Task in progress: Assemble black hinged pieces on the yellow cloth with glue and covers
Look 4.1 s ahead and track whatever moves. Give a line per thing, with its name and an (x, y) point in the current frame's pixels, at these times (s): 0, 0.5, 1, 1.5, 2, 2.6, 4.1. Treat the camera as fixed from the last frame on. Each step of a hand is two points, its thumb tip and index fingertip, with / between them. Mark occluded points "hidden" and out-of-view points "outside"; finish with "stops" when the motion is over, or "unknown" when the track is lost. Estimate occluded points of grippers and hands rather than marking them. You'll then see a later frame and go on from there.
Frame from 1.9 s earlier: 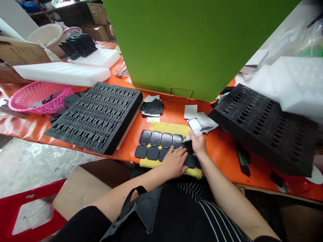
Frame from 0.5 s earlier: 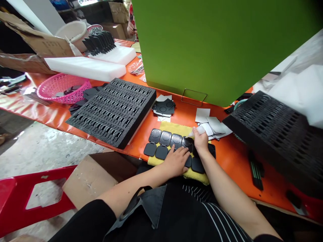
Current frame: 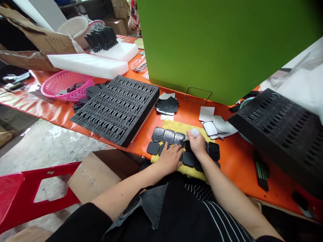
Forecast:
small white glue bottle: (194, 133) (188, 126) (184, 128) (181, 128) (172, 121) (163, 125) (230, 147)
left hand: (183, 163)/(185, 150) (182, 163)/(184, 150) (176, 159)/(177, 147) (172, 157)/(173, 147) (172, 157)/(173, 146) (161, 152)/(162, 143) (158, 146)/(158, 137)
right hand: (189, 132)/(191, 135) (184, 124)/(185, 129) (181, 126)/(182, 131) (178, 125)/(180, 130) (169, 121)/(173, 125) (161, 126)/(165, 129) (231, 148)/(229, 145)

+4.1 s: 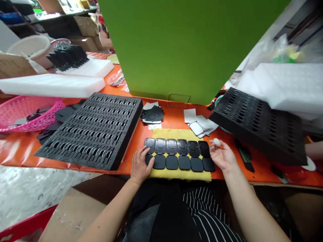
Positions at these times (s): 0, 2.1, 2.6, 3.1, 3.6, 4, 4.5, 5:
small white glue bottle: (217, 142) (231, 139) (224, 140) stops
thin metal ring: hidden hidden hidden hidden hidden (221, 135) (204, 145) (204, 146)
right hand: (218, 142)/(215, 140) (253, 156)/(252, 153) (221, 141)/(221, 139) (257, 135)/(253, 132) (243, 110)/(243, 111) (231, 130)/(226, 130) (208, 141)/(205, 141) (264, 112)/(259, 110)

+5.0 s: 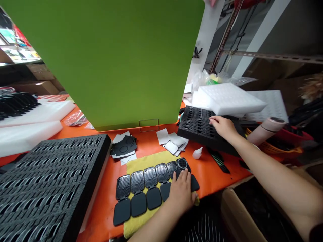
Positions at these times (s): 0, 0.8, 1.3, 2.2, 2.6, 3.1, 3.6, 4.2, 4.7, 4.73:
thin metal ring: hidden hidden hidden hidden hidden (168, 162) (160, 171) stops
left hand: (199, 193)/(192, 173) (192, 201)/(185, 181) (190, 198)/(183, 179) (189, 194)/(184, 180) (180, 206)/(178, 192) (177, 201)/(172, 183) (177, 196)/(171, 183) (177, 193)/(170, 176) unknown
right hand: (212, 122)/(209, 120) (201, 119)/(201, 120) (175, 161)/(174, 163) (211, 114)/(210, 113) (200, 118)/(201, 118) (171, 154)/(170, 155) (162, 166)/(162, 165) (204, 118)/(204, 117) (201, 116)/(200, 117) (201, 116)/(200, 117)

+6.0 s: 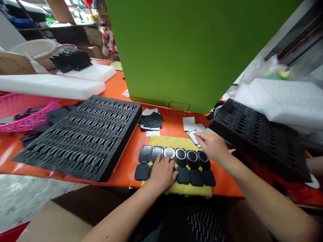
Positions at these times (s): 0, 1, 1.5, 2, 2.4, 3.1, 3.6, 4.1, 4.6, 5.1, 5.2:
thin metal ring: hidden (254, 104) (158, 153) stops
thin metal ring: hidden hidden hidden hidden hidden hidden (180, 140) (144, 152) stops
left hand: (178, 173)/(175, 164) (177, 170)/(175, 165) (163, 176)/(165, 168) (163, 173)/(163, 161) (164, 169)/(165, 158) unknown
right hand: (198, 136)/(194, 134) (263, 99)/(261, 100) (161, 148)/(160, 150) (158, 146)/(160, 148) (174, 141)/(171, 139) (254, 111)/(249, 112) (187, 134)/(182, 133) (144, 146)/(145, 149) (151, 144)/(149, 144) (150, 126)/(152, 124) (150, 125)/(153, 124)

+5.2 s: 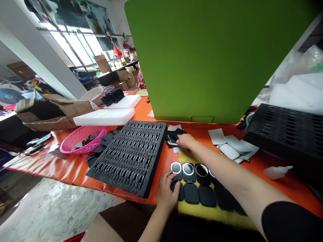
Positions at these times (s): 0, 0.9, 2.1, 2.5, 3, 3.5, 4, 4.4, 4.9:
black cover with embossed circle: (174, 137) (212, 180) (258, 174) (255, 176) (254, 176) (254, 176) stops
black cover with embossed circle: hidden hidden (292, 229) (285, 223) (284, 221) (283, 220) stops
white backing paper: hidden hidden (292, 240) (285, 236) (285, 236) (285, 237) (284, 236) stops
left hand: (177, 184)/(176, 176) (223, 193)/(218, 189) (288, 234)/(285, 228) (278, 226)/(273, 220) (274, 223)/(273, 218) (275, 223)/(274, 219) (274, 221)/(273, 217) stops
right hand: (178, 141)/(179, 139) (227, 199)/(219, 198) (269, 181)/(265, 183) (265, 186)/(264, 187) (262, 185)/(262, 187) (262, 185)/(261, 187) (260, 184)/(261, 187) (258, 183)/(260, 187) (255, 178)/(261, 185)

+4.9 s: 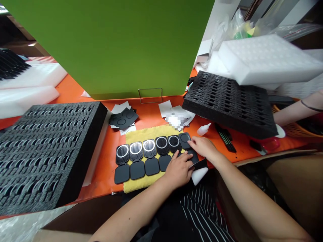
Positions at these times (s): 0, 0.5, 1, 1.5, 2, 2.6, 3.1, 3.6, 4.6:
black cover with embossed circle: (199, 165) (199, 161) (180, 174) (177, 177) (178, 142) (175, 143) stops
white backing paper: (198, 175) (200, 172) (191, 181) (188, 181) (186, 181) stops
left hand: (194, 168)/(195, 165) (193, 165)/(194, 163) (188, 187)/(186, 162) (186, 188)/(180, 173) (182, 176)/(180, 172) (180, 171)/(180, 169) stops
right hand: (188, 141)/(193, 144) (197, 132)/(196, 134) (185, 165)/(178, 163) (187, 167)/(183, 163) (180, 144)/(180, 136) (177, 144)/(177, 137) (177, 143)/(177, 138) (177, 144)/(176, 137) (178, 135)/(177, 135)

